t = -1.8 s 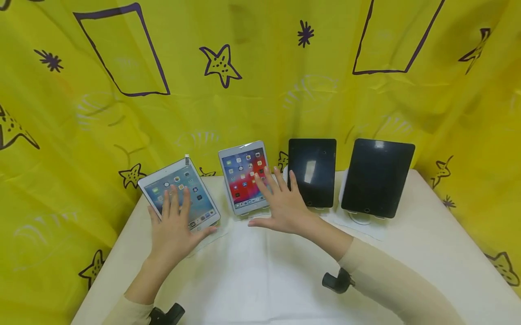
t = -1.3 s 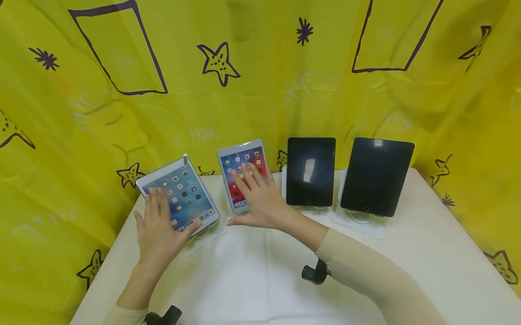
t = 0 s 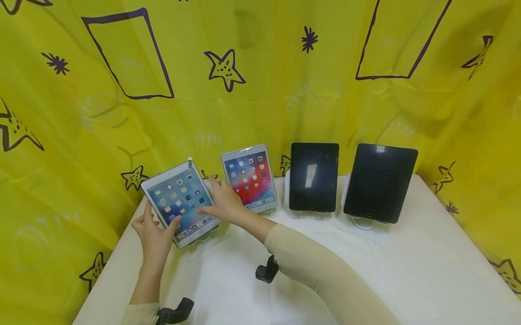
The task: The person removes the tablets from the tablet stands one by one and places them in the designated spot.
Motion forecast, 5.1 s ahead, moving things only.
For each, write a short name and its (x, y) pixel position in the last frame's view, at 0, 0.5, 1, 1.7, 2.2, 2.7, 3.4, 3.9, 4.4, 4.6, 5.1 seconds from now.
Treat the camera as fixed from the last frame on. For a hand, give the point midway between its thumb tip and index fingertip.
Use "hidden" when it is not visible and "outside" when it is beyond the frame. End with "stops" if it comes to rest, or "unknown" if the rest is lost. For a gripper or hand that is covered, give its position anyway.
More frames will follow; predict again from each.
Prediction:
white tablet with blue screen: (181, 204) (181, 203) (182, 203) (180, 202) (182, 206) (190, 210) (209, 222) (221, 232) (234, 244) (239, 249) (245, 261)
left hand: (165, 208) (164, 210) (164, 210) (164, 212) (165, 215) (171, 218) (189, 224) (199, 230) (213, 237) (218, 241) (227, 250)
right hand: (205, 194) (200, 192) (204, 190) (205, 190) (209, 193) (217, 198) (236, 211) (248, 224) (261, 236) (265, 241) (272, 255)

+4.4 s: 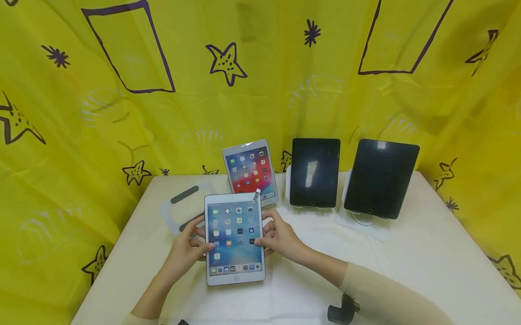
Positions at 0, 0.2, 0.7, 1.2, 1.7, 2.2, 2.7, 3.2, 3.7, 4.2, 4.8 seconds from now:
white tablet with blue screen: (234, 238) (239, 244) (246, 256) (243, 263) (238, 264) (233, 261) (228, 262) stops
left hand: (214, 232) (219, 235) (228, 245) (227, 252) (221, 254) (216, 253) (212, 254) (208, 252) (213, 234) (220, 213) (230, 196)
right hand: (261, 231) (266, 236) (272, 249) (270, 257) (264, 258) (258, 255) (255, 256) (257, 246) (263, 224) (266, 210) (271, 193)

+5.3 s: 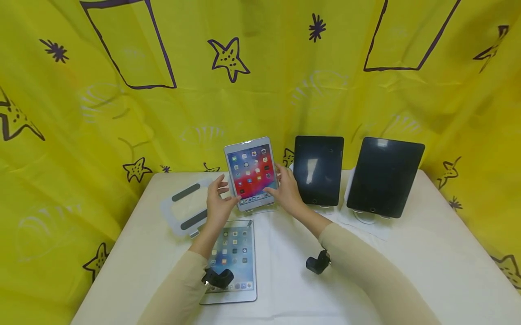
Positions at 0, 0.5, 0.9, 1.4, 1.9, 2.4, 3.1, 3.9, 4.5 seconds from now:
white tablet with red screen: (252, 174) (252, 174) (252, 175) (254, 176) (257, 178) (266, 187) (275, 204) (281, 229) (285, 249)
left hand: (235, 185) (239, 179) (240, 181) (240, 182) (243, 181) (253, 189) (259, 205) (263, 225) (266, 245)
right hand: (273, 176) (273, 171) (272, 171) (273, 173) (277, 174) (287, 184) (299, 201) (306, 226) (309, 246)

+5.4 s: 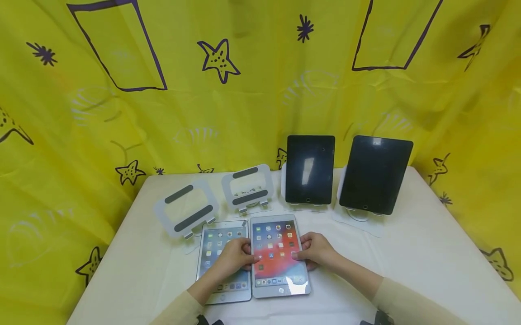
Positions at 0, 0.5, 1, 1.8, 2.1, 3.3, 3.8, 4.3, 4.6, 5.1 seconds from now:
white tablet with red screen: (278, 255) (277, 256) (271, 263) stops
left hand: (260, 250) (258, 241) (266, 232) (278, 214) (279, 203) (294, 173) stops
right hand: (301, 251) (298, 253) (297, 246) (316, 211) (322, 200) (326, 171) (329, 166) (327, 168) (330, 169) (331, 171)

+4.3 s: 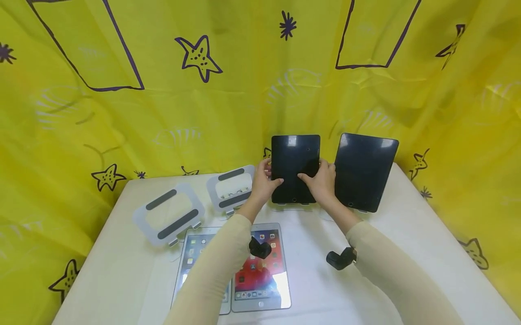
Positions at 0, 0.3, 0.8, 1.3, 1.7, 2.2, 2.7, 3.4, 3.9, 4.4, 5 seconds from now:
black tablet: (295, 170) (294, 171) (297, 172) (295, 176) (294, 183) (299, 198) (303, 213) (312, 243) (314, 256) (314, 259) (313, 261)
left hand: (280, 168) (279, 169) (280, 169) (279, 173) (278, 181) (280, 195) (283, 211) (292, 240) (293, 253) (293, 253) (299, 241)
right hand: (314, 167) (316, 168) (318, 170) (318, 173) (317, 179) (323, 192) (326, 207) (334, 237) (336, 249) stops

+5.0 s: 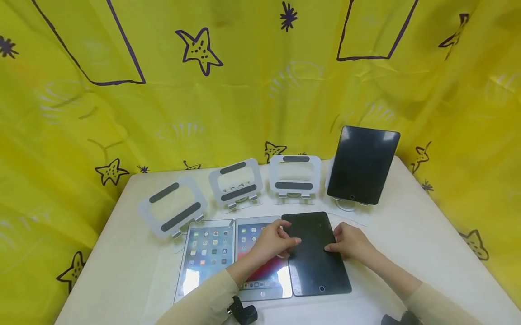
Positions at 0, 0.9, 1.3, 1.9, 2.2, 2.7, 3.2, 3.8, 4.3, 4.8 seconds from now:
black tablet: (362, 165) (362, 165) (362, 165) (362, 165) (362, 165) (363, 165) (364, 167) (366, 165) (368, 167) (369, 175)
left hand: (300, 234) (312, 199) (320, 183) (328, 165) (333, 158) (341, 158) (345, 163) (343, 159) (345, 163) (346, 171)
right hand: (336, 244) (361, 209) (379, 195) (394, 179) (391, 174) (389, 165) (388, 169) (391, 165) (396, 167) (397, 174)

